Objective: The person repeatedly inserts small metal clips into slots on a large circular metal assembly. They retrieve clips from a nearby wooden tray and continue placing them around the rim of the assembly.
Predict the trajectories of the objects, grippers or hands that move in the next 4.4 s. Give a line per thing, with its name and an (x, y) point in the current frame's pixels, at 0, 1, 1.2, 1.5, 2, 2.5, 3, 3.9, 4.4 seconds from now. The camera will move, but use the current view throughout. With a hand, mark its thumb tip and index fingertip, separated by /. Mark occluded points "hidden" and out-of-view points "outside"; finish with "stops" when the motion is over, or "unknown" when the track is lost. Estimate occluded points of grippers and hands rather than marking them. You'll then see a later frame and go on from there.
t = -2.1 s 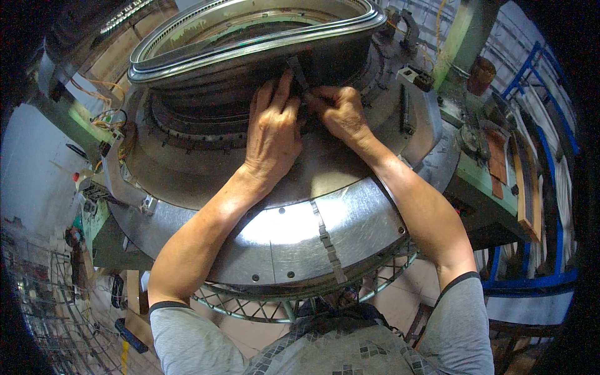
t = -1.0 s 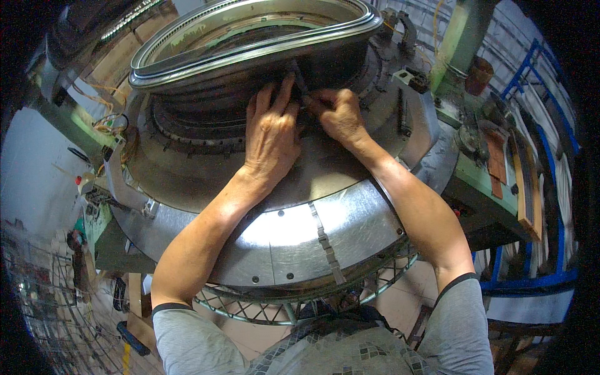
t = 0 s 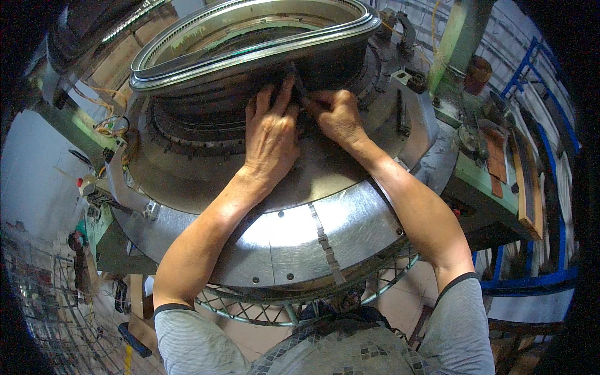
thin gray metal strip: (299, 82) (300, 83) (298, 86) (295, 86) (296, 89) (300, 97) (293, 86) (282, 88) hidden
left hand: (290, 129)/(296, 106) (287, 128)/(295, 105) (282, 124)/(294, 96) (278, 122)/(292, 74) (272, 125)/(282, 95) (294, 135)/(277, 120) (288, 122)/(288, 60) (283, 110)/(260, 110) (284, 115)/(268, 103)
right hand: (304, 103)/(305, 99) (302, 101)/(306, 98) (306, 105)/(307, 103) (301, 108)/(301, 104) (304, 120)/(306, 117) (319, 129)/(317, 124) (293, 94)/(301, 93) (298, 72)/(291, 70) (295, 85)/(307, 78)

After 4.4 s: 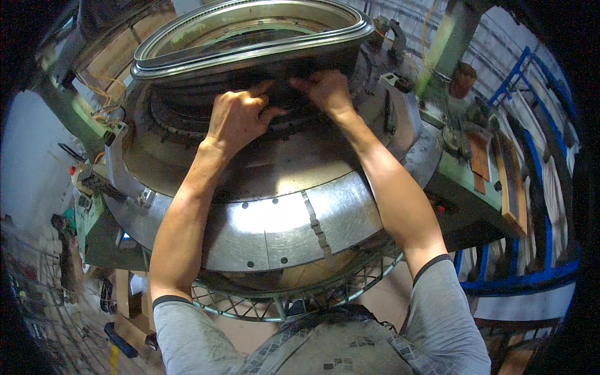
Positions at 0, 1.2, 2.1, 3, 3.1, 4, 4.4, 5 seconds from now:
notched gray metal strip: (317, 228) (314, 163) (297, 98) (303, 82) stops
left hand: (280, 110)/(266, 99) (305, 149)/(301, 133) (282, 95)/(286, 94) (274, 115)/(284, 109) (274, 115)/(284, 108) (275, 112)/(288, 108) (275, 112)/(285, 109) (275, 113)/(283, 111)
right hand: (290, 83)/(302, 78) (323, 198)/(320, 185) (298, 105)/(298, 110) (306, 101)/(305, 95) stops

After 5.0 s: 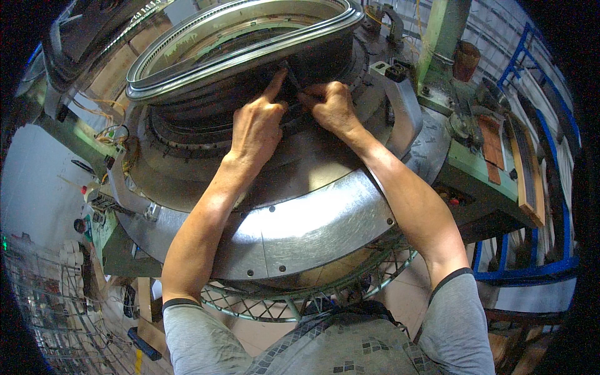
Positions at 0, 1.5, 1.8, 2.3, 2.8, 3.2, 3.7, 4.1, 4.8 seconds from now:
notched gray metal strip: (294, 81) (298, 104) (292, 89) (292, 91) (293, 94) (293, 96) (294, 81) (300, 78) (300, 78)
left hand: (269, 118)/(277, 114) (279, 119)/(279, 124) (267, 104)/(268, 106) (263, 110)/(274, 98) (249, 98)/(247, 103) (278, 99)/(278, 98) (298, 99)/(295, 92) (293, 115)/(300, 100) (294, 119)/(300, 101)
right hand: (300, 98)/(302, 93) (322, 132)/(322, 130) (300, 100)/(303, 101) (293, 97)/(307, 93) (292, 99)/(305, 96) (294, 96)/(305, 95) (308, 102)/(302, 99) (314, 94)/(310, 90) (313, 94)/(309, 90)

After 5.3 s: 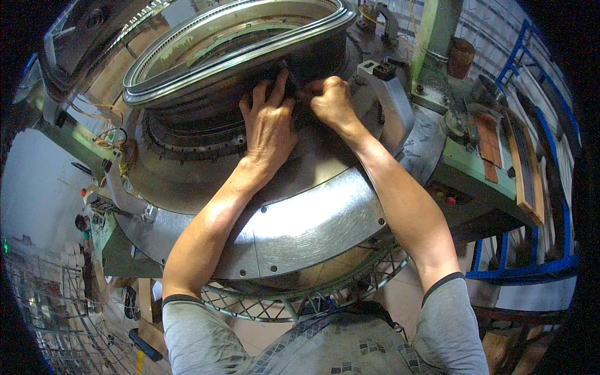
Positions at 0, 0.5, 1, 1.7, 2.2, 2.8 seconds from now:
notched gray metal strip: (292, 78) (293, 78) (293, 78) (300, 97) hidden hidden
left hand: (283, 124)/(293, 102) (282, 122)/(292, 104) (283, 122)/(292, 102) (282, 124)/(281, 124) (274, 109)/(275, 107) (270, 116)/(283, 73)
right hand: (308, 95)/(302, 90) (308, 95)/(305, 92) (309, 94)/(306, 91) (319, 126)/(328, 128) (296, 98)/(301, 94) (302, 94)/(307, 85)

